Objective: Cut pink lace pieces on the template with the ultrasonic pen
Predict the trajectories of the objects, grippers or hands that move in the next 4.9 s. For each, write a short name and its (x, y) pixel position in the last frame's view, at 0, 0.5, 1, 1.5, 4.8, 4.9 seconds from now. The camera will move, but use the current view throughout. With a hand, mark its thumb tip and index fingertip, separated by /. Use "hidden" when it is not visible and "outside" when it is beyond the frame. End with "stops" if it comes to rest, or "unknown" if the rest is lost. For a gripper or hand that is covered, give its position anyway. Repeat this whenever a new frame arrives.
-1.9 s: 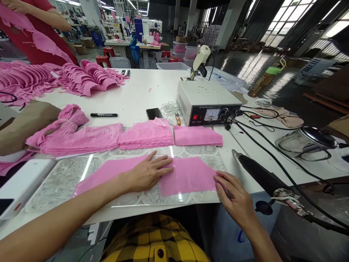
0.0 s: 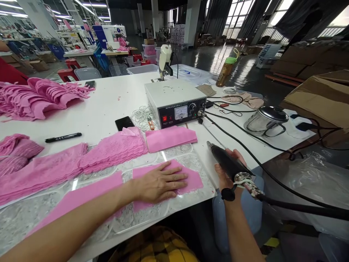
black ultrasonic cutting pen: (229, 164) (270, 175) (264, 185) (262, 185) (133, 230) (128, 232)
left hand: (177, 196)/(189, 185) (177, 197)/(191, 187) (178, 197)/(191, 188) (178, 197)/(191, 188) (101, 234)/(118, 218) (100, 237)/(117, 221)
right hand: (216, 164)/(235, 150) (295, 170)/(270, 155) (278, 185)/(256, 171) (272, 180)/(254, 172) (155, 221)/(150, 202) (150, 222)/(146, 203)

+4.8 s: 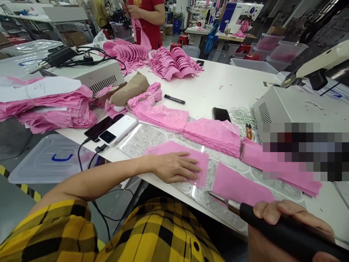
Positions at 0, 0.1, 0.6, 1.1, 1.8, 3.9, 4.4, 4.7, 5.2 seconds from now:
black ultrasonic cutting pen: (292, 234) (288, 232) (274, 222) (275, 223) (275, 221) hidden hidden hidden (172, 159)
left hand: (188, 182)/(199, 183) (185, 183)/(197, 183) (182, 182)/(194, 181) (181, 182)/(192, 183) (179, 187)/(192, 184) (160, 157)/(168, 155) (158, 156)/(166, 151) stops
right hand: (319, 251)/(293, 219) (309, 245)/(287, 215) (288, 229)/(273, 206) (291, 233)/(272, 204) (287, 228)/(271, 201) unknown

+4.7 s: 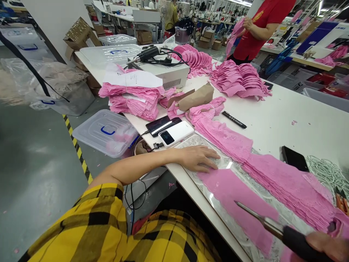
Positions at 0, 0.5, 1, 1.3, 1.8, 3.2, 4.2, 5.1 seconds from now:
black ultrasonic cutting pen: hidden (271, 206) (264, 201) (270, 203) (279, 200) outside (346, 210) outside
left hand: (210, 174)/(216, 170) (210, 175)/(217, 171) (210, 175)/(217, 172) (212, 166)/(217, 167) (197, 176)/(202, 174) (225, 193)/(232, 187) (227, 193)/(233, 187) (255, 225)/(266, 212)

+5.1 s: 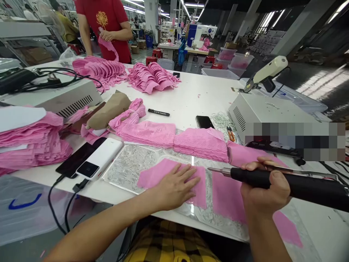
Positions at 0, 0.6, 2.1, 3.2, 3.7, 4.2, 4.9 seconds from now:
black ultrasonic cutting pen: (284, 184) (281, 183) (287, 192) (293, 207) (279, 199) (251, 174) (236, 166)
left hand: (196, 195)/(199, 178) (196, 196)/(201, 182) (203, 225)/(209, 206) (207, 228)/(209, 212) (200, 223)/(203, 208) (155, 187)/(161, 177) (152, 188)/(157, 177)
right hand: (271, 174)/(265, 164) (269, 173)/(262, 162) (271, 182)/(263, 174) (281, 199)/(267, 188) (276, 193)/(267, 183) (237, 165)/(235, 159) (223, 157)/(222, 153)

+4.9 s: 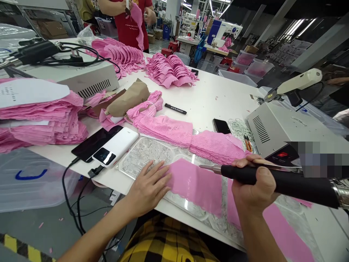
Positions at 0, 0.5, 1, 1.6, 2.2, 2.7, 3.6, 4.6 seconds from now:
black ultrasonic cutting pen: (275, 180) (261, 176) (233, 167) (222, 167) (219, 170) (209, 177) (304, 197) (338, 213)
left hand: (168, 185)/(173, 175) (163, 188)/(168, 177) (156, 193)/(162, 181) (156, 196)/(160, 184) (150, 196)/(156, 186) (149, 198)/(157, 190) (154, 194)/(166, 189) (242, 229)/(238, 216)
right hand: (258, 169)/(256, 164) (246, 168)/(244, 164) (218, 157)/(216, 152) (213, 159)/(211, 154) (209, 161)/(209, 155) (195, 167)/(194, 160) (306, 187)/(291, 172) (319, 195)/(312, 186)

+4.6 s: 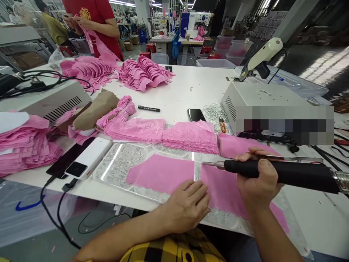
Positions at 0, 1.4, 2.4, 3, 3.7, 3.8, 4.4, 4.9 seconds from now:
black ultrasonic cutting pen: (275, 173) outside outside outside outside outside outside outside
left hand: (211, 209)/(209, 197) (211, 185)/(212, 171) (209, 183)/(209, 170) (207, 183)/(209, 171) (205, 183)/(210, 170) (205, 183)/(210, 170) (206, 183)/(210, 170) (208, 183)/(209, 171)
right hand: (259, 161)/(257, 154) outside outside outside outside outside outside outside

